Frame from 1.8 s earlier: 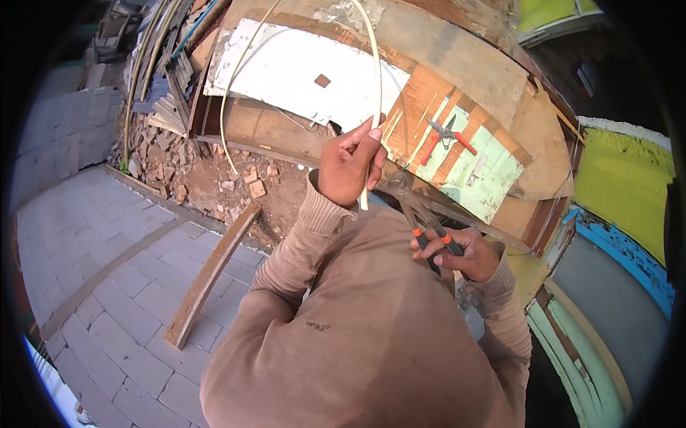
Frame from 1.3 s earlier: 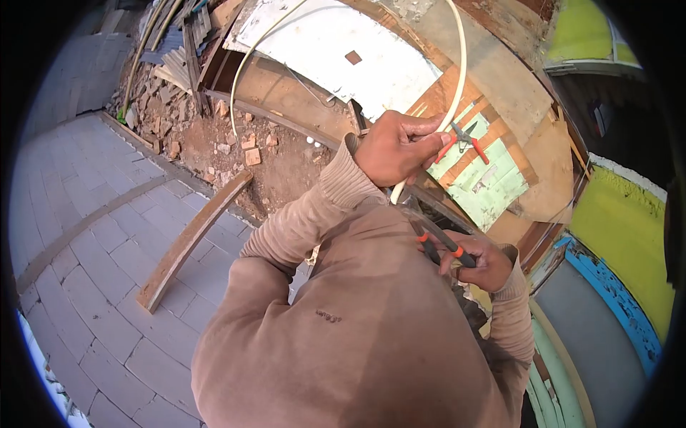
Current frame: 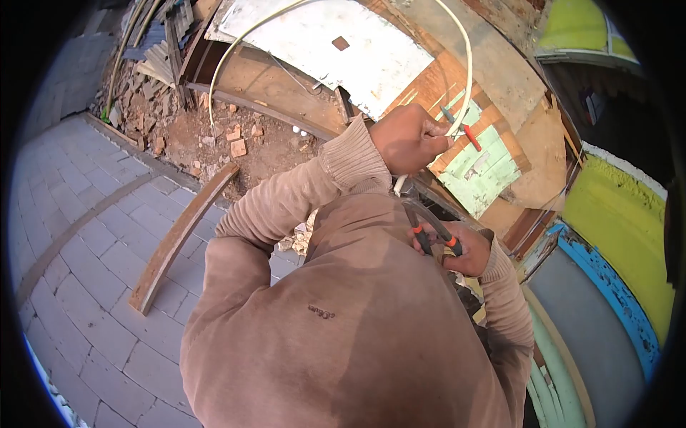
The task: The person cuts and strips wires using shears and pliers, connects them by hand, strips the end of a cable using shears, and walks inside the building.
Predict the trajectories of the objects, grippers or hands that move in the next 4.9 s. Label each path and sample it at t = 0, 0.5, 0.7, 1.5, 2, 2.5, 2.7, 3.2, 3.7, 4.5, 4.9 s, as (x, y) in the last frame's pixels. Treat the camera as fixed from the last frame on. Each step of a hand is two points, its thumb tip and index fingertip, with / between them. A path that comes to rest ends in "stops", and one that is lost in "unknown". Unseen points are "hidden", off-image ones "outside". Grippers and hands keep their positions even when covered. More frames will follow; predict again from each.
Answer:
white electrical cable: (446, 7) outside outside outside outside outside outside outside outside outside outside
pincers with black and orange handles: (427, 221) (434, 205) (436, 201) (427, 191) (427, 184) (434, 148) (443, 93) hidden hidden hidden hidden
left hand: (449, 142)/(431, 155) (450, 125)/(433, 143) (452, 118)/(435, 139) (449, 102)/(448, 104) (434, 114)/(429, 96) (398, 77)/(400, 65) (435, 68)/(448, 81) (522, 109)/(520, 97) (556, 115)/(564, 97) (539, 61)/(535, 66) (537, 42)/(538, 52)
right hand: (442, 261)/(419, 240) (434, 247)/(425, 231) (434, 237)/(426, 226) (428, 217)/(425, 215) (428, 210)/(424, 217) (430, 169)/(426, 170) (426, 107)/(442, 105) (545, 128)/(558, 120) (578, 126)/(564, 105) (559, 81)/(544, 75) (561, 74)/(550, 68)

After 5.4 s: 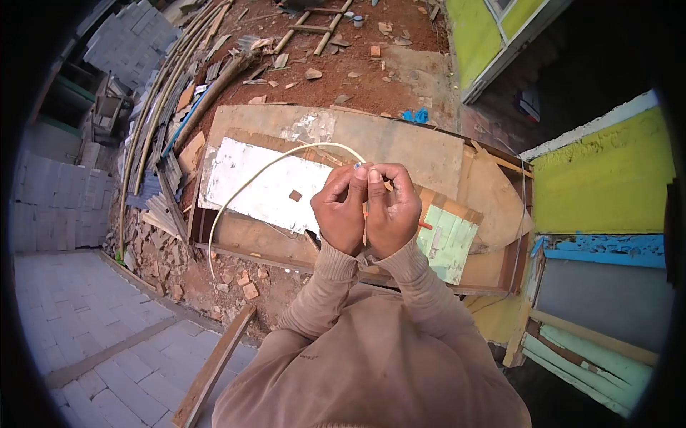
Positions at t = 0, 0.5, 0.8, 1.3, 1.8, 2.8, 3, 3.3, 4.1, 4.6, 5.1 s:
white electrical cable: (300, 148) (310, 139) (308, 150) (300, 148) (318, 131) (318, 168) (313, 195) (316, 208) (426, 280) (372, 244) (407, 226)
left hand: (361, 170)/(368, 169) (375, 189)/(385, 187) (360, 174)/(377, 180) (358, 137)/(364, 140) (375, 134)/(390, 145) (422, 209)/(412, 201) (430, 213)/(413, 208) (429, 231)/(427, 221) (338, 257)/(325, 255) (336, 127)/(325, 137) (386, 319)/(382, 316)
right hand: (375, 171)/(372, 174) (380, 189)/(370, 210) (378, 190)/(371, 190) (386, 194)/(383, 202) (431, 193)/(417, 210) (430, 235)/(435, 194) (440, 229)/(444, 192) (456, 223)/(462, 190) (570, 319)/(568, 313) (539, 280)/(552, 289) (395, 403)/(391, 406)

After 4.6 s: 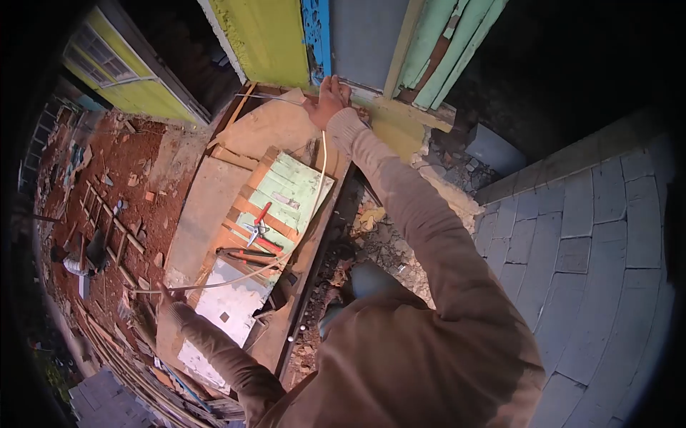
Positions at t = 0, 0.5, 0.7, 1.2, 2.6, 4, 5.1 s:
white electrical cable: (285, 257) (279, 218) (279, 218) (279, 218) hidden hidden hidden
left hand: (161, 281)/(173, 288) (350, 263)/(348, 265) (398, 232)/(394, 226) (426, 180)/(421, 180) (547, 111)/(544, 113) (626, 183)/(627, 177) (614, 196)/(611, 192)
right hand: (305, 105)/(328, 83) (469, 258)/(472, 262) (472, 249)/(475, 252) (512, 221)/(510, 226) (550, 134)/(547, 142) (601, 216)/(598, 219) (611, 216)/(610, 212)

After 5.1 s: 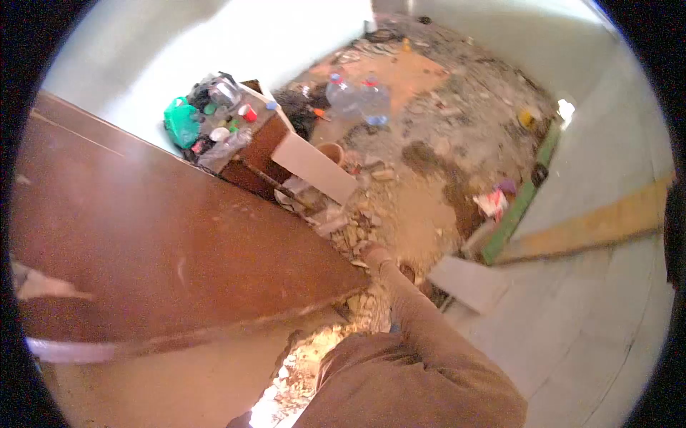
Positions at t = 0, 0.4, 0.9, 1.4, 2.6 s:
left hand: (282, 341)/(272, 339) (349, 277)/(340, 282) (382, 152)/(376, 160) (423, 85)/(417, 90) (405, 13)/(403, 15)
right hand: (375, 265)/(366, 256) (437, 213)/(437, 211) (476, 145)/(477, 150) (493, 92)/(494, 95) (451, 16)/(453, 18)

